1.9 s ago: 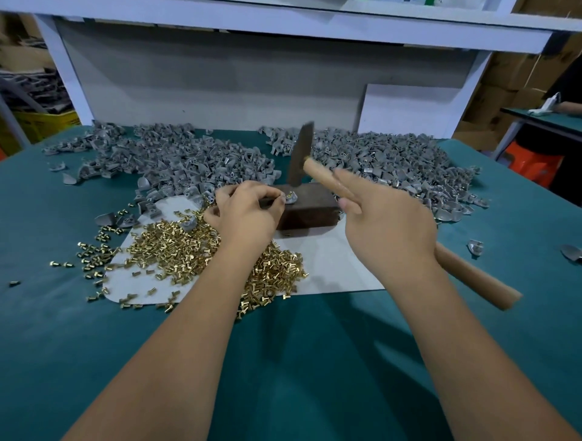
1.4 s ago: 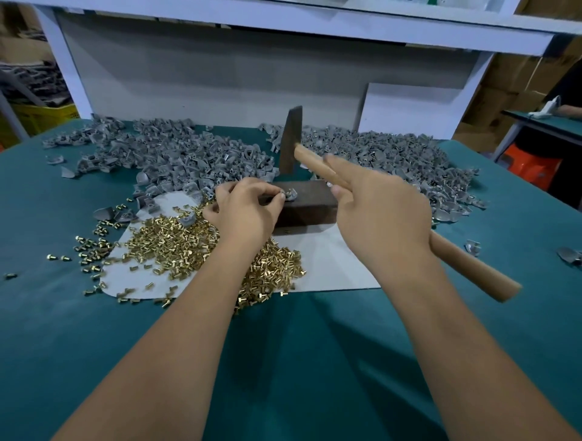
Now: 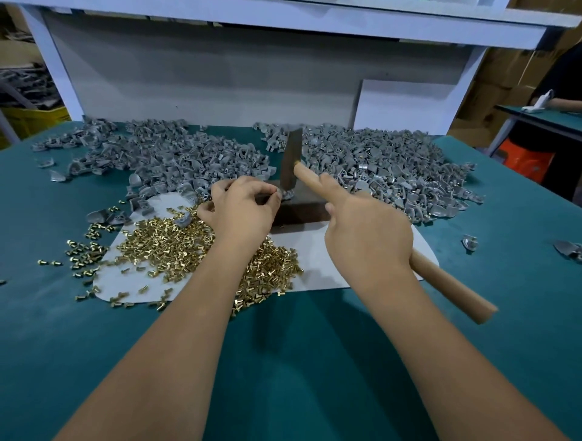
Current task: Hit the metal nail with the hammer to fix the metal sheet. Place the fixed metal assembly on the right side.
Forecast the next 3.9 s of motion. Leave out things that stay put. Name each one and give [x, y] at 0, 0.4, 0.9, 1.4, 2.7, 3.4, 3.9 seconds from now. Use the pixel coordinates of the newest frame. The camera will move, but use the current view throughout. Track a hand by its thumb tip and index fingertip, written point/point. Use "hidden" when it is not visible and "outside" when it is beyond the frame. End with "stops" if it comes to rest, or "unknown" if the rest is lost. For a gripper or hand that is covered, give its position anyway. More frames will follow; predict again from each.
wooden-handled hammer: [371, 225] [374, 214] [377, 218] [398, 229] [407, 257] [407, 257] [348, 190]
right hand: [337, 206]/[324, 164] [345, 199]/[338, 153] [343, 192]/[330, 148] [371, 193]/[371, 185] [288, 190]/[283, 193] [294, 192]/[287, 196] [365, 178]/[359, 193]

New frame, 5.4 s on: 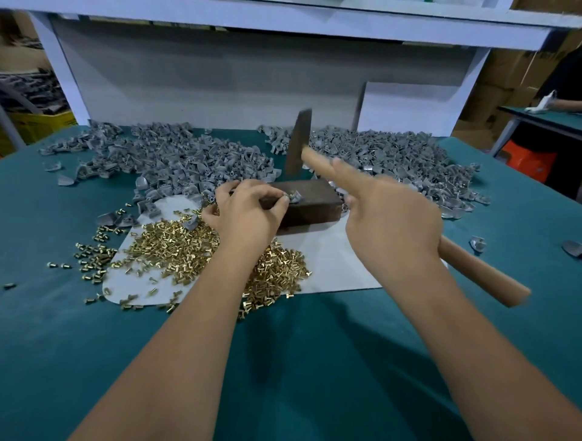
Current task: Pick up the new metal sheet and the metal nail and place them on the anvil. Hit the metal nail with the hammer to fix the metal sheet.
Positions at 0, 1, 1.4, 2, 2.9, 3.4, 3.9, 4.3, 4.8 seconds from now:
wooden-handled hammer: [387, 207] [404, 226] [417, 243] [419, 252] [419, 252] [419, 252] [419, 252] [416, 247] [423, 207]
left hand: [288, 193]/[284, 204] [285, 192]/[287, 200] [283, 190]/[287, 200] [285, 194]/[285, 195] [281, 192]/[284, 194] [285, 190]/[287, 198] [286, 192]/[286, 194] [282, 191]/[284, 186] [286, 193]/[287, 197]
right hand: [355, 190]/[335, 141] [387, 197]/[384, 190] [393, 220]/[390, 217] [308, 181]/[303, 184] [296, 182]/[296, 188] [311, 182]/[297, 178] [292, 194]/[287, 189] [385, 213]/[397, 220] [388, 180]/[392, 176]

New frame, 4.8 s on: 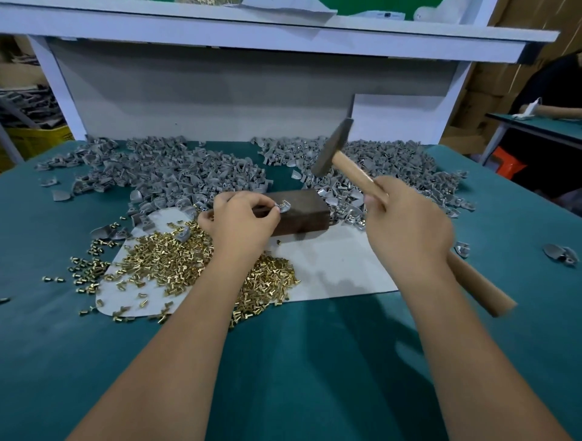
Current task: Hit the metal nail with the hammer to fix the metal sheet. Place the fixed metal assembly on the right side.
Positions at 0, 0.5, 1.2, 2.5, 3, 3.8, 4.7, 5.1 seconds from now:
wooden-handled hammer: [400, 216] [368, 218] [372, 212] [370, 223] [398, 232] [412, 254] stops
left hand: [275, 204]/[276, 208] [275, 205]/[274, 209] [276, 205]/[275, 213] [278, 205]/[275, 209] [272, 198]/[275, 203] [286, 203]/[287, 206] [219, 205]/[235, 191] [197, 225]/[199, 214]
right hand: [371, 190]/[375, 186] [335, 200]/[323, 175] [346, 195]/[341, 172] [339, 208]/[325, 179] [375, 204]/[370, 183] [294, 209]/[291, 189] [313, 201]/[313, 178] [249, 230]/[243, 221]

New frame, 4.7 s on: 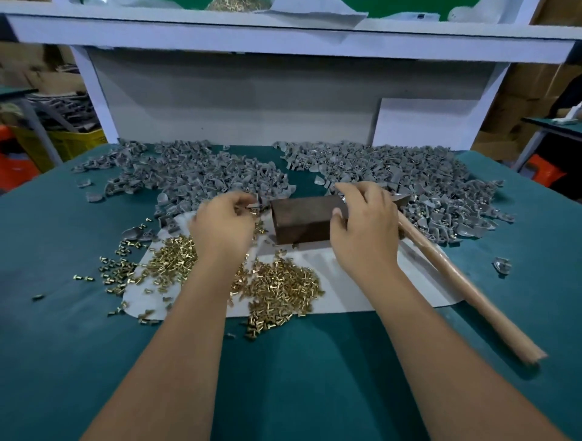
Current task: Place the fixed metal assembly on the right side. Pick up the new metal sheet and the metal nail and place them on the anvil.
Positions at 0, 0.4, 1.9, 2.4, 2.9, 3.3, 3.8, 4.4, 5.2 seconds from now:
small grey metal piece with brass nail: hidden hidden [264, 231] [278, 202] [283, 212] [284, 215] [284, 215] [289, 216] [295, 221]
dark iron anvil block: [311, 219] [310, 215] [302, 222] [300, 228] [301, 228] [296, 228] [291, 234] [298, 235] [298, 243]
left hand: [242, 211]/[257, 197] [219, 230]/[221, 219] [266, 225]/[268, 213] [273, 201]/[269, 187] [275, 204]/[285, 191] [261, 196]/[269, 194] [256, 202]/[269, 199] [278, 211]/[296, 208] [288, 218]/[293, 211]
right hand: [338, 209]/[338, 185] [272, 238]/[266, 228] [343, 204]/[337, 214] [340, 203]/[335, 205] [327, 211]/[318, 197] [319, 212]/[312, 205] [313, 213]/[305, 208] [314, 216]/[308, 210] [317, 216]/[307, 196]

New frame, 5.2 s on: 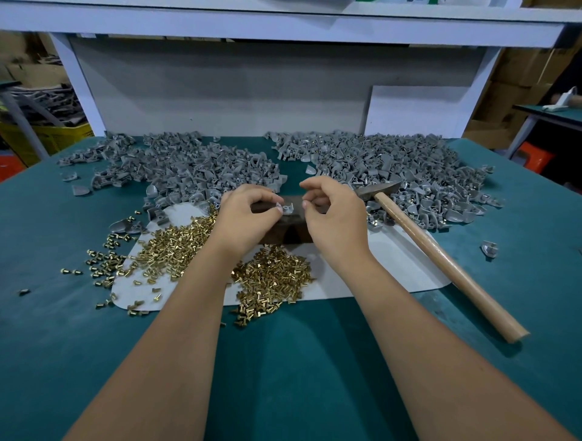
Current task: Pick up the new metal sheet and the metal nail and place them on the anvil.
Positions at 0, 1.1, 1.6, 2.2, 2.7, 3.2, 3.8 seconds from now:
right hand: [307, 204]/[297, 184] [297, 206]/[277, 175] [292, 206]/[267, 174] [310, 203]/[292, 201] [293, 202]/[291, 208] [293, 201]/[292, 207] [307, 190]/[295, 199]

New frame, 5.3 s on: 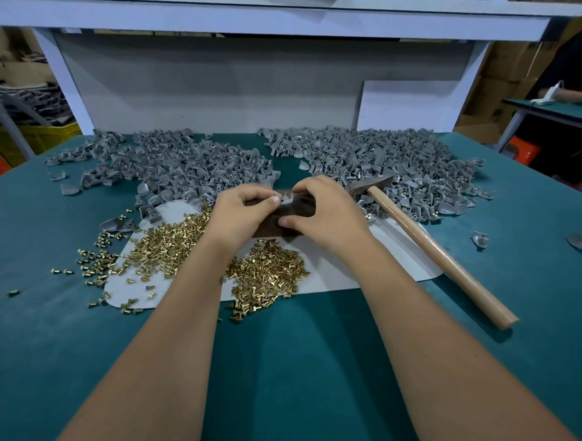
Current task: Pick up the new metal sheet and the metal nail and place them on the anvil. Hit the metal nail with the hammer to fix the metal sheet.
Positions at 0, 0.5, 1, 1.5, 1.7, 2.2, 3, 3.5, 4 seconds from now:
wooden-handled hammer: [425, 245] [425, 245] [425, 240] [425, 232] [406, 208] [390, 211] [380, 225] [379, 226] [380, 208]
right hand: [277, 218]/[290, 192] [294, 194]/[302, 186] [392, 214]/[406, 213] [398, 198]/[406, 196] [370, 186]/[375, 167] [352, 195]/[339, 162] [346, 217]/[334, 179] [348, 215]/[334, 175] [359, 204]/[351, 161]

